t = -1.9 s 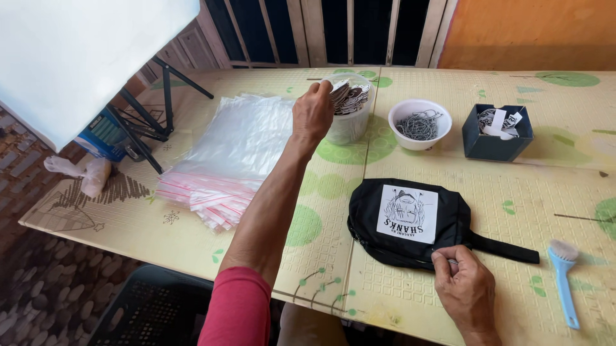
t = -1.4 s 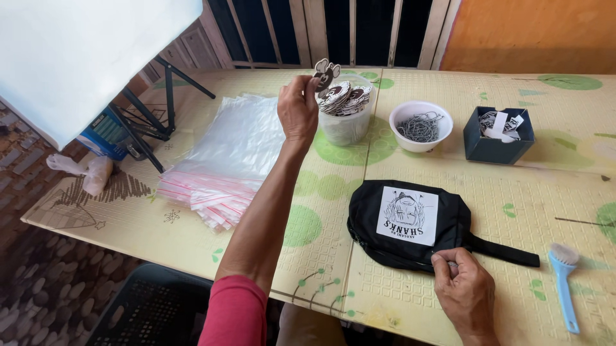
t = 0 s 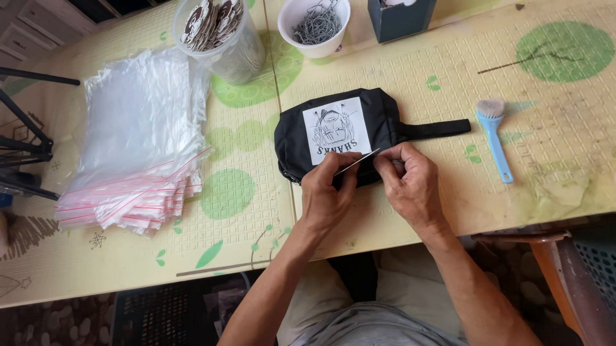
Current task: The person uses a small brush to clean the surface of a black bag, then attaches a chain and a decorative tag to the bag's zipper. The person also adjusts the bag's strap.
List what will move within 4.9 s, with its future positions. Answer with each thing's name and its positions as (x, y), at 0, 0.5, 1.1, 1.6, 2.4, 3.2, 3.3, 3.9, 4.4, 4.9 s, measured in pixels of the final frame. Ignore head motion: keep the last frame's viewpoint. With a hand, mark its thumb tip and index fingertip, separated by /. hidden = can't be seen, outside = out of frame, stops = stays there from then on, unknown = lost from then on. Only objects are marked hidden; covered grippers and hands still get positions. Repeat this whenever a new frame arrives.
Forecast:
skull-and-crossbones paper tag: (358, 161) (362, 169) (366, 168) (374, 170) (368, 144) (369, 154) stops
small metal ball chain: hidden hidden hidden hidden hidden (394, 171) (394, 173) (392, 179) (395, 177) (377, 155)
left hand: (354, 166)/(354, 165) (356, 176)/(359, 173) (365, 164)/(358, 141) (369, 157)/(369, 155) (369, 160)/(374, 150) (375, 164)/(378, 159) (375, 164)/(378, 159) (371, 160)/(372, 157) stops
right hand: (379, 160)/(377, 161) (380, 160)/(378, 160) (381, 165)/(376, 161) (389, 152)/(377, 156) (382, 160)/(382, 161) (405, 163)/(402, 159) (404, 163)/(402, 159) (392, 171)/(394, 163) (407, 170)/(394, 169) (379, 156)/(380, 152)

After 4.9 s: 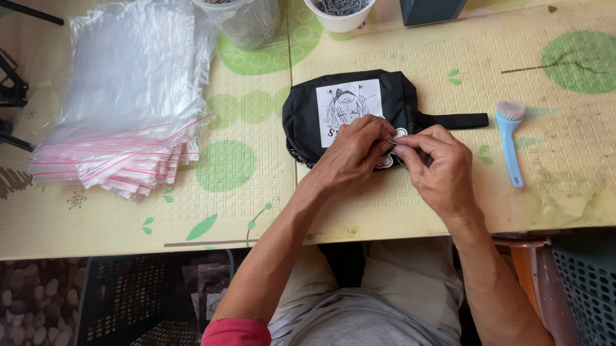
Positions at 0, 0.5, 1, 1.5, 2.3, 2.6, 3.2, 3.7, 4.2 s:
small metal ball chain: (395, 143) (395, 141) (397, 151) (398, 151) (396, 148) (400, 160) (403, 163) (398, 147) (396, 143)
right hand: (397, 145)/(398, 140) (399, 143)/(401, 143) (402, 146)/(404, 146) (405, 149)/(406, 150) (398, 149)/(402, 146) (400, 165)/(406, 159) (412, 169)/(413, 173) (406, 152)/(404, 149) (404, 145)/(401, 148)

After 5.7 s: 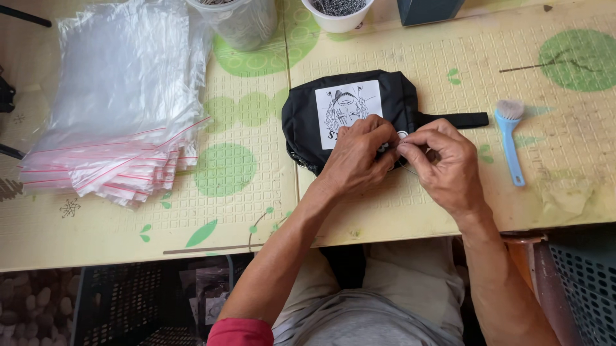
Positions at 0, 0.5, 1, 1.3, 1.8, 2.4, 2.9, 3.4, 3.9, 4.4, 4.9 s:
small metal ball chain: (399, 143) (413, 168) (421, 174) (421, 174) (411, 182) (406, 159) (410, 158) (404, 151) stops
left hand: (394, 156)/(394, 150) (398, 158)/(397, 151) (403, 155)/(397, 151) (404, 153)/(398, 152) (403, 153)/(400, 153) (394, 152)/(398, 152) (395, 159)/(395, 155) (397, 157)/(397, 153) (390, 156)/(394, 150) (390, 156)/(395, 153) (382, 148)/(389, 153)
right hand: (402, 144)/(403, 140) (404, 136)/(405, 140) (417, 139)/(413, 139) (415, 159)/(407, 156) (401, 170)/(397, 172) (411, 148)/(406, 148) (404, 148)/(415, 147) (408, 150)/(407, 150) stops

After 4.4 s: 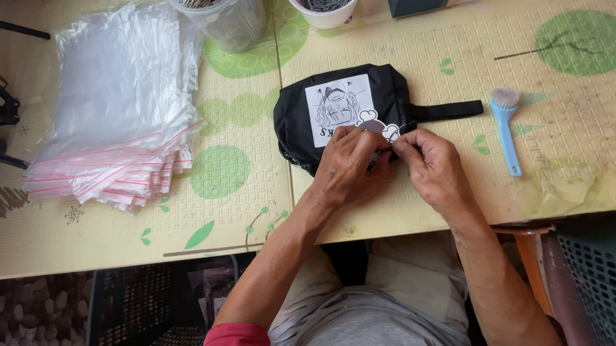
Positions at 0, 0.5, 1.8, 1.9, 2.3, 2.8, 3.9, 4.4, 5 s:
white label with black NAWRI lettering: hidden hidden hidden hidden hidden hidden hidden outside (304, 125)
left hand: (379, 151)/(383, 147) (371, 143)/(376, 148) (374, 138)/(373, 126) (354, 125)/(347, 106) (303, 111)/(287, 107) (279, 102)/(278, 112) (274, 100)/(268, 115) (261, 97)/(259, 106) (292, 115)/(287, 103)
right hand: (397, 141)/(393, 147) (398, 143)/(395, 145) (388, 158)/(402, 140) (387, 159)/(394, 139) (397, 114)/(396, 110) outside outside outside (299, 115)/(290, 93)

